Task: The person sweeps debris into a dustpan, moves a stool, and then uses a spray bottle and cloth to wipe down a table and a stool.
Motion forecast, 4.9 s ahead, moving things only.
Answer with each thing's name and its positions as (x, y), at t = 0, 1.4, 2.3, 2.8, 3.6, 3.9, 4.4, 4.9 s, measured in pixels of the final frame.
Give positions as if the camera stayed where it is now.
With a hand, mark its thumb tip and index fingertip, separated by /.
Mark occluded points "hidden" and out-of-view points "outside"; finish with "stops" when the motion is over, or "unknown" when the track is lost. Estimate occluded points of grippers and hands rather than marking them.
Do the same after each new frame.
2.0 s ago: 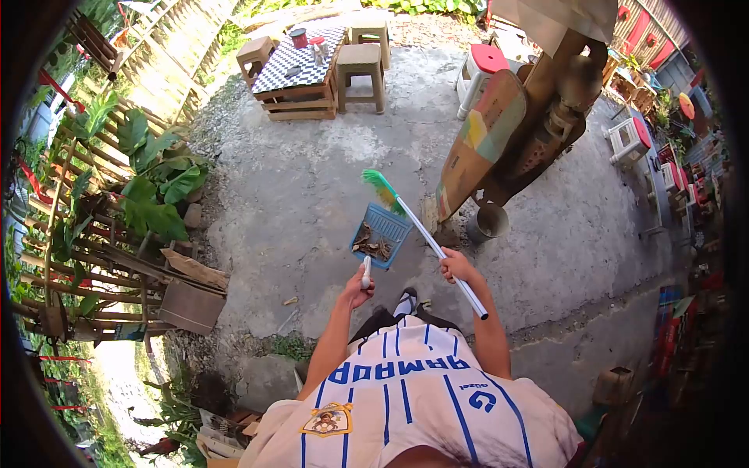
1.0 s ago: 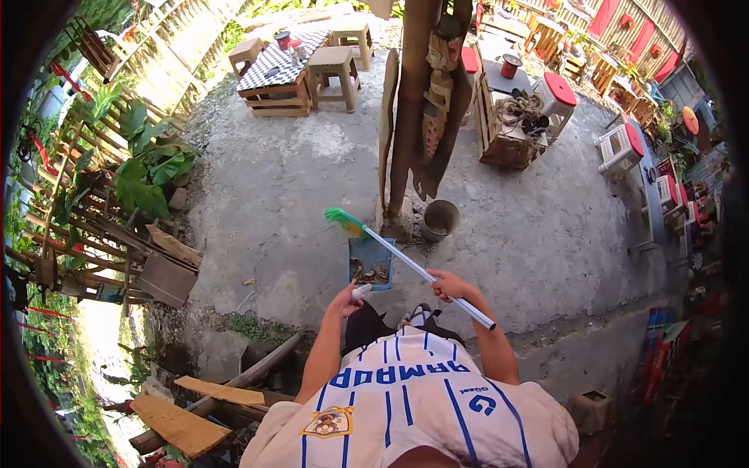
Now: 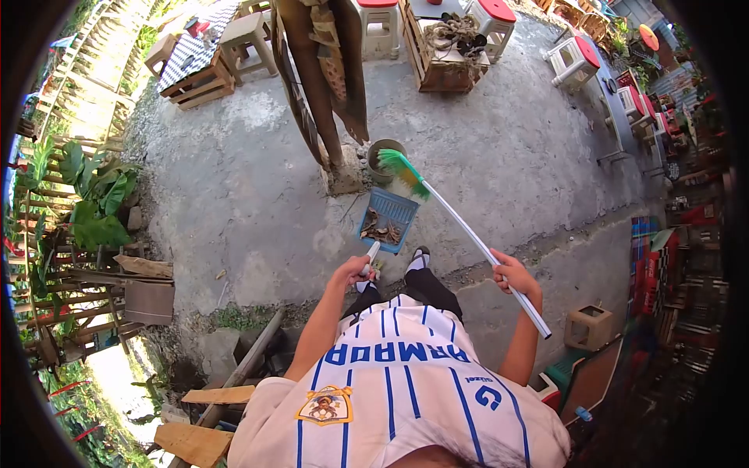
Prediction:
green broom with white handle: (451, 213) (461, 150) (462, 144) (455, 148) (483, 151) (471, 158) (485, 158) (490, 178)
blue dustpan with white handle: (386, 222) (409, 154) (404, 141) (394, 137) (408, 149) (404, 149) (403, 160) (426, 198)
left hand: (369, 259)/(372, 265) (393, 199)/(397, 202) (393, 209)/(395, 202) (388, 213)/(388, 206) (394, 232)/(396, 221) (398, 228)/(399, 219) stops
right hand: (494, 268)/(491, 250) (500, 208)/(494, 191) (497, 208)/(494, 190) (490, 212)/(486, 196) (500, 202)/(497, 190) (501, 210)/(495, 197) (506, 210)/(503, 195) (509, 225)/(506, 208)

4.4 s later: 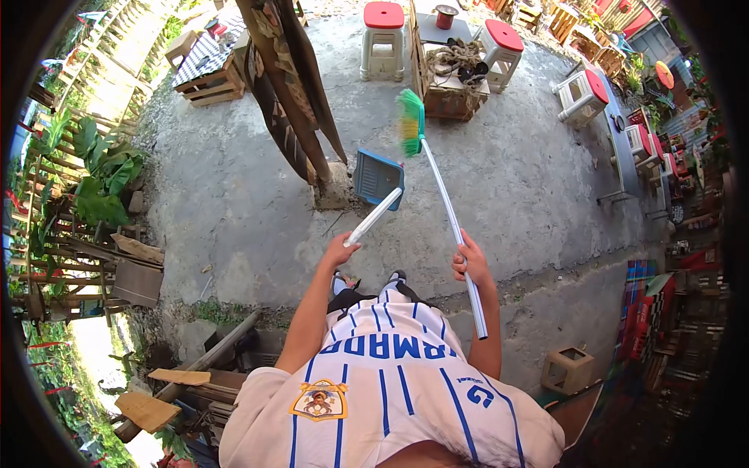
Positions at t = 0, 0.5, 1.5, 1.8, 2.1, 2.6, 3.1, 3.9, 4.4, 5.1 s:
green broom with white handle: (442, 190) (448, 209) (393, 231) (375, 228) (377, 221) (374, 226) (342, 206) (338, 200) stops
blue dustpan with white handle: (378, 184) (392, 223) (335, 224) (333, 233) (334, 220) (346, 232) (344, 219) stops
left hand: (357, 248)/(354, 237) (352, 245)/(352, 237) (301, 231)/(303, 224) (301, 220)/(305, 218) (298, 206)/(302, 203) (316, 199)/(322, 196) (314, 196)/(311, 180) (293, 193)/(290, 183) (278, 208)/(275, 199) (216, 253)/(216, 250)
right hand: (459, 245)/(461, 229) (464, 261)/(466, 243) (397, 233)/(391, 232) (365, 223)/(367, 219) (360, 209)/(364, 207) (348, 190)/(352, 193) (316, 164)/(324, 167) (310, 161)/(322, 156) (318, 206)/(324, 202) (276, 214)/(281, 212)

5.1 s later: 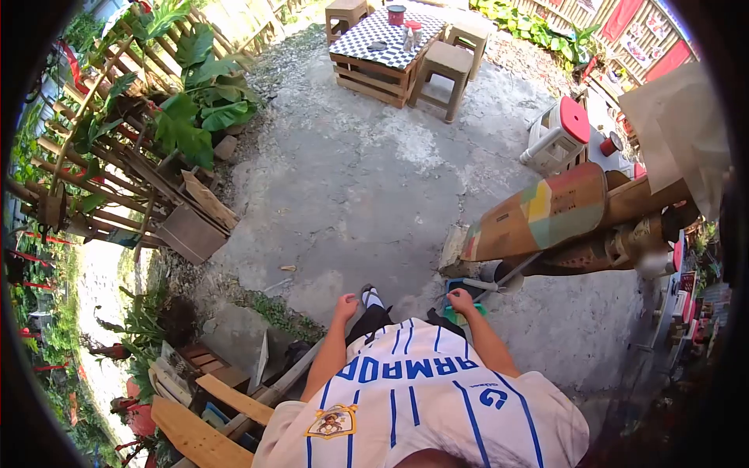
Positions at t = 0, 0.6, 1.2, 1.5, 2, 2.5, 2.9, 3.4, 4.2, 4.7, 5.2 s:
brown woven plastic stool: (345, 15) (345, 15) (345, 15) (345, 15) (345, 15) (345, 15) (345, 15) (347, 13) outside outside outside
left hand: (357, 301)/(354, 294) (315, 235)/(315, 235) (293, 110)/(292, 114) (271, 95)/(271, 99) (278, 45)/(278, 49) (293, 13)/(294, 17) (323, 5)/(321, 10) (338, 2)/(333, 8) outside outside unknown
right hand: (446, 295)/(449, 293) (406, 221)/(407, 224) (362, 108)/(365, 112) (337, 75)/(338, 80) (331, 48)/(332, 52) (340, 13)/(341, 17) (352, 9)/(354, 14) (354, 4)/(361, 13) outside outside outside

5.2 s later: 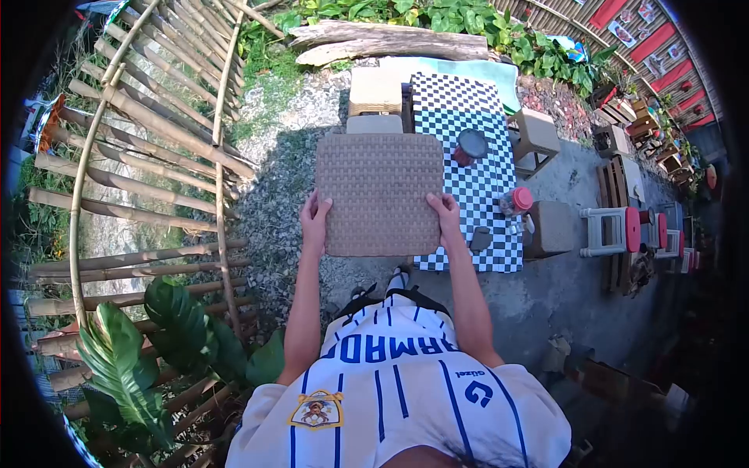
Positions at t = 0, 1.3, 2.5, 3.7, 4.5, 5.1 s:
brown woven plastic stool: (379, 194) (369, 237) (374, 230) stops
clear spray bottle: (521, 226) (521, 226) (521, 226) (521, 226) (518, 229) (452, 211)
gray cleaning cloth: (481, 240) (481, 240) (481, 240) (481, 240) (472, 238) (421, 242)
right hand: (428, 196)/(433, 193) (394, 240)/(401, 237) (390, 263)/(399, 261) (514, 256)/(518, 253) (512, 224)/(514, 217) (448, 200)/(451, 200)

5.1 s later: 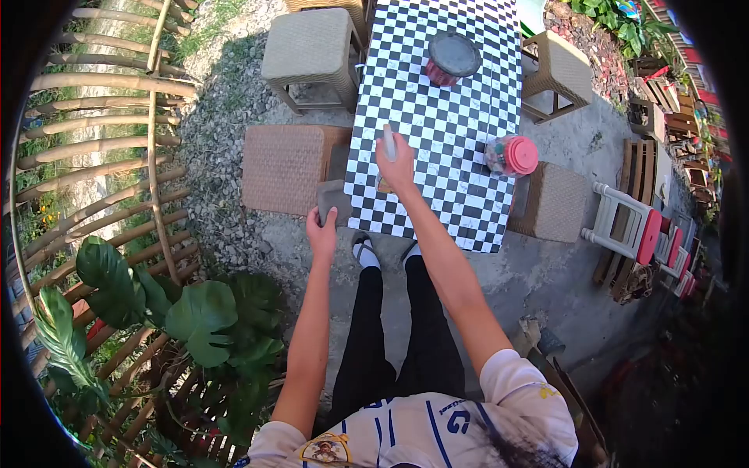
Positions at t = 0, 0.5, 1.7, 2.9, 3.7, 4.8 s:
clear spray bottle: (387, 158) (453, 194) (424, 271) (460, 312) (472, 330) (370, 170)
gray cleaning cloth: (332, 201) (341, 210) (361, 277) (419, 291) (476, 312) (464, 152)
left hand: (333, 209)/(326, 206) (341, 217)/(335, 211) (363, 282)/(353, 275) (419, 297)/(410, 287) (471, 346)/(455, 312) (384, 177)/(373, 169)
right hand: (378, 140)/(386, 140) (462, 167)/(460, 172) (414, 259)/(421, 256) (453, 300)/(455, 299) (474, 324)/(483, 302) (462, 154)/(470, 138)

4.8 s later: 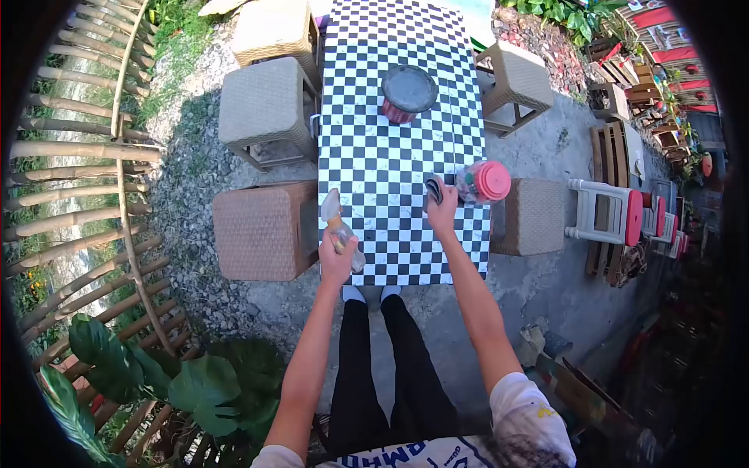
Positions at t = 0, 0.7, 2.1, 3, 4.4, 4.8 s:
clear spray bottle: (341, 232) (322, 184) (300, 203) (296, 242) (310, 288) (336, 283)
gray cleaning cloth: (434, 191) (370, 187) (363, 135) (327, 257) (385, 241) (355, 262)
left hand: (355, 237)/(343, 229) (332, 187)/(324, 185) (311, 207)/(302, 196) (307, 247)/(297, 235) (324, 295)/(311, 281) (349, 291)/(336, 277)
right hand: (432, 194)/(437, 176) (373, 199)/(358, 184) (363, 146)/(347, 134) (334, 266)/(319, 253) (392, 250)/(380, 238) (355, 284)/(342, 276)

